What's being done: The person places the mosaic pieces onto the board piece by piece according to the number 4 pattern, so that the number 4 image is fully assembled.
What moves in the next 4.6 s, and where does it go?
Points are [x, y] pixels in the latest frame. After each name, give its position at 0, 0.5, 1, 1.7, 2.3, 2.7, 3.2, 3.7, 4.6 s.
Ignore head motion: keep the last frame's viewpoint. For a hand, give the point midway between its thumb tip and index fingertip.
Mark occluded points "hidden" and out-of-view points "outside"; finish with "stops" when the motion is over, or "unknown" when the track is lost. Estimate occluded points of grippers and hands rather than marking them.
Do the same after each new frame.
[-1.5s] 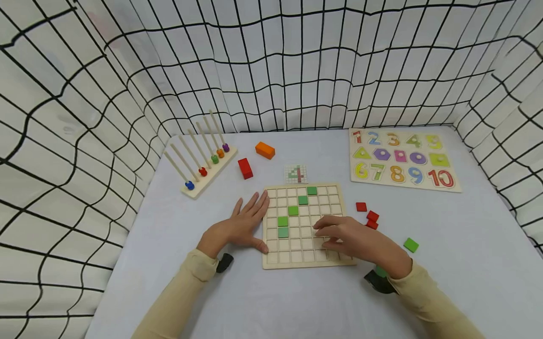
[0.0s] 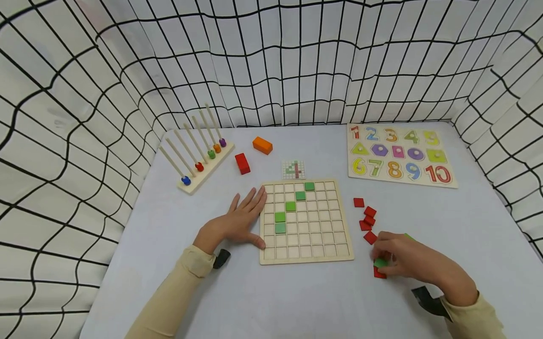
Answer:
green square tile: [381, 264] [393, 254] [394, 253] [394, 253] [394, 253] [394, 253] [394, 253] [394, 253] hidden
lime green square tile: [408, 236] [408, 238] [409, 240] [393, 231] [357, 227] [332, 228] [304, 226] [292, 228] [292, 227]
right hand: [362, 270] [374, 258] [393, 245] [380, 237] [346, 232] [323, 231] [295, 230] [283, 232] [315, 236]

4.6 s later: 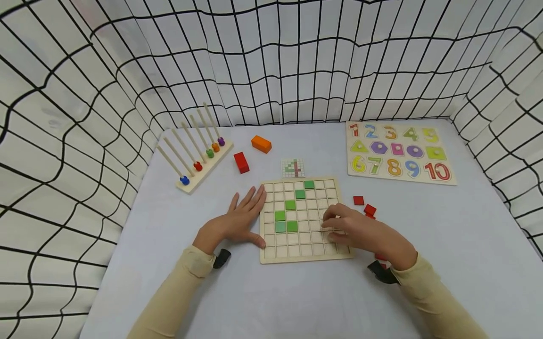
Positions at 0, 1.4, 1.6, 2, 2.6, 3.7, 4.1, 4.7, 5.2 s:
green square tile: hidden [394, 250] [396, 246] [376, 231] [342, 226] [303, 226] stops
right hand: [315, 235] [379, 256] [381, 252] [362, 239] [331, 231] [294, 228] [293, 229] [309, 222] [328, 212]

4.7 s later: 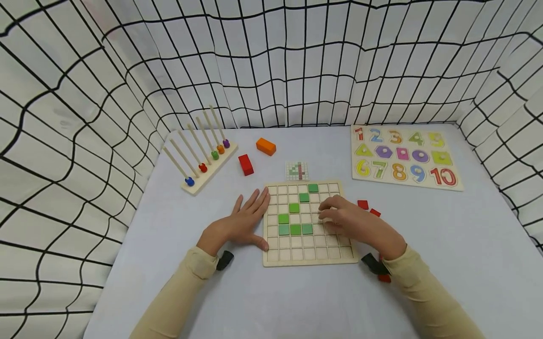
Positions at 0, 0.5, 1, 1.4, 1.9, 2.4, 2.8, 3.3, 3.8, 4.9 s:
red square tile: [363, 204] [363, 204] [362, 204] [360, 203] [351, 200] [331, 196] [320, 197] [314, 198] stops
right hand: [313, 225] [332, 215] [347, 210] [346, 209] [336, 205] [317, 203] [306, 202] [302, 202] [300, 201] [339, 205]

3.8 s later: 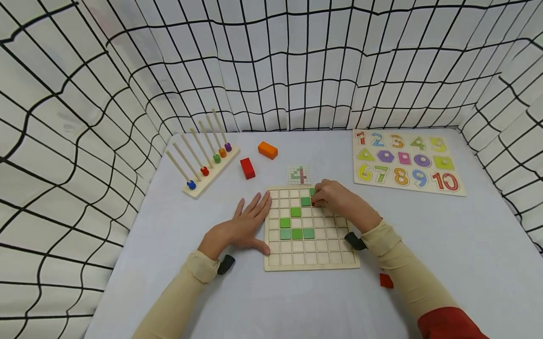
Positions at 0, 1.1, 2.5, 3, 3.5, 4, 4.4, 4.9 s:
red square tile: [376, 219] [376, 219] [356, 209] [338, 207] [319, 210] stops
right hand: [302, 205] [340, 209] [341, 214] [324, 212] [307, 215] [305, 216] [314, 219] [333, 226]

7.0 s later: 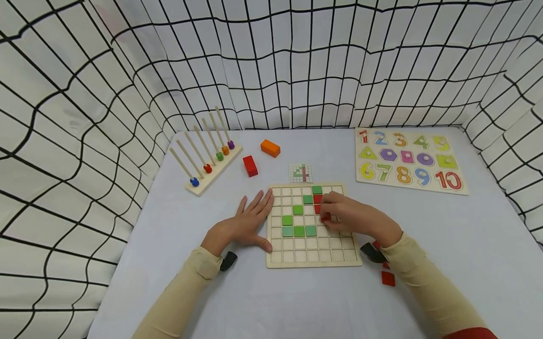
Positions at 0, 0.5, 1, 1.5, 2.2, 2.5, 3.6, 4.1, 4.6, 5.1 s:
red square tile: [381, 226] [381, 226] [381, 226] [381, 226] [381, 226] [385, 225] [350, 221] [329, 226] [322, 230] [322, 230]
right hand: [314, 222] [309, 224] [312, 225] [326, 222] [363, 226] [369, 230] [339, 226] [318, 230] [315, 234] [319, 235]

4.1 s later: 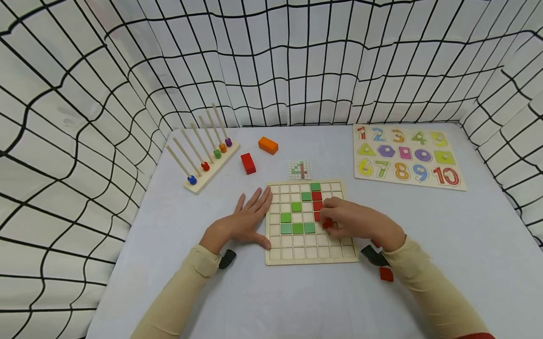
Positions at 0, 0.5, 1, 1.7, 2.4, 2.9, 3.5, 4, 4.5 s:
red square tile: hidden hidden hidden hidden [378, 240] [378, 237] [369, 231] [345, 230] [323, 239]
right hand: [316, 227] [313, 231] [317, 232] [338, 234] [362, 243] [366, 243] [357, 237] [333, 235] [312, 240]

